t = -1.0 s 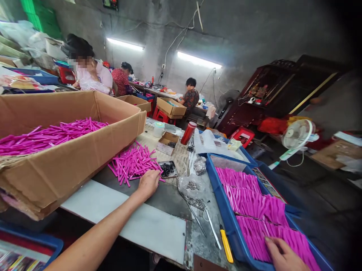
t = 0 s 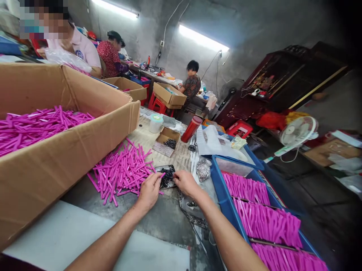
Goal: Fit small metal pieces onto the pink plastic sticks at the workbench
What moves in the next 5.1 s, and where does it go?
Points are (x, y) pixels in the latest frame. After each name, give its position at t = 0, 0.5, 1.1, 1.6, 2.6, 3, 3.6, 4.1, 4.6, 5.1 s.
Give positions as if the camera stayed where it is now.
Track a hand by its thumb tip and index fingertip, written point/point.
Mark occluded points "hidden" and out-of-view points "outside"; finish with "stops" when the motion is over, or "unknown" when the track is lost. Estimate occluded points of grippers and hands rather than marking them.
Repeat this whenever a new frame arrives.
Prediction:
pink plastic stick: (162, 175) (163, 176) (164, 175) (166, 179) (166, 178) (170, 182) (172, 186) stops
left hand: (160, 179)/(165, 176) (161, 179)/(166, 176) (167, 181)/(168, 177) (171, 184)/(170, 179) (170, 184)/(171, 179) (172, 186)/(174, 184) (174, 191)/(177, 189) (172, 192)/(178, 188) (172, 192)/(178, 188) (174, 191)/(176, 192)
right hand: (176, 179)/(174, 180) (173, 180)/(171, 181) (172, 177)/(174, 178) (169, 185)/(171, 181) (172, 184)/(173, 186) (175, 183)/(176, 186) (176, 185)/(179, 190) (177, 185)/(179, 190) (175, 185)/(178, 189) (178, 179)/(176, 182)

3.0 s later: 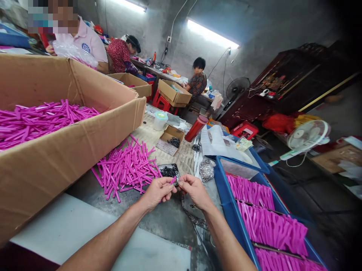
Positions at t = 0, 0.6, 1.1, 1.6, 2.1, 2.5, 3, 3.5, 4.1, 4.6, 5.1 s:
pink plastic stick: (173, 181) (175, 185) (175, 185) (175, 185) (175, 185) (176, 186) (178, 188) (179, 190) stops
left hand: (175, 186)/(177, 183) (177, 190)/(180, 189) (175, 191)/(181, 188) (175, 191)/(181, 187) (177, 190)/(179, 191) (177, 190)/(178, 193) (180, 192)/(180, 189) (181, 195)/(181, 191) stops
right hand: (179, 182)/(180, 185) (180, 185)/(182, 189) (181, 185)/(182, 189) (179, 184)/(181, 189) (182, 178)/(179, 182) (197, 182)/(194, 185) (207, 199)/(203, 198) (205, 198)/(201, 198) (201, 200)/(198, 203) stops

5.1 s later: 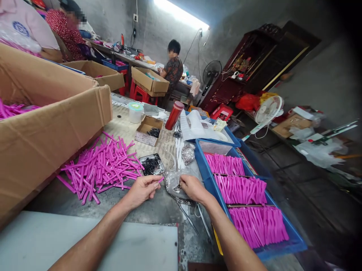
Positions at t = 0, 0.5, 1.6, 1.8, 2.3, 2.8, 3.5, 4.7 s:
pink plastic stick: (161, 180) (161, 181) (161, 180) (162, 180) (161, 180) (161, 180) (161, 185) (184, 210)
left hand: (161, 183)/(163, 178) (161, 184)/(164, 179) (160, 185)/(165, 179) (160, 186)/(165, 179) (160, 185)/(165, 179) (160, 185)/(165, 179) (162, 189)/(165, 182) (181, 220)/(189, 210)
right hand: (182, 182)/(180, 186) (171, 204)/(169, 209) (171, 210)/(168, 214) (171, 210)/(168, 214) (172, 210)/(168, 213) (171, 211)/(168, 213) (171, 210)/(167, 213) (189, 213)/(187, 212)

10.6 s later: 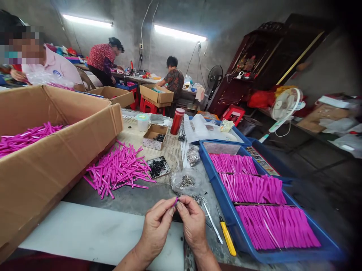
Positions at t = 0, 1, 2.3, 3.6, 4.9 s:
pink plastic stick: (176, 202) (177, 202) (179, 203) (166, 191) (168, 190)
left hand: (174, 210)/(179, 201) (175, 210)/(180, 201) (177, 211)/(182, 201) (165, 198)/(169, 189) (165, 198)/(170, 190)
right hand: (178, 204)/(176, 203) (180, 204)/(178, 207) (184, 201)/(179, 204) (188, 179)/(188, 183) (186, 188)/(185, 193)

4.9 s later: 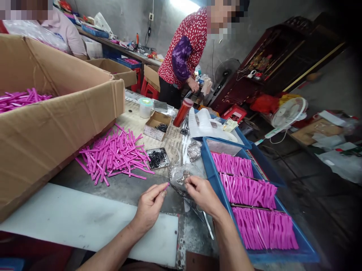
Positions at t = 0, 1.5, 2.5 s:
pink plastic stick: (167, 184) (168, 187) (174, 192)
left hand: (164, 193)/(170, 185) (165, 193)/(171, 186) (169, 200)/(176, 193)
right hand: (187, 184)/(185, 189) (178, 201)/(176, 204) (177, 194)/(176, 197)

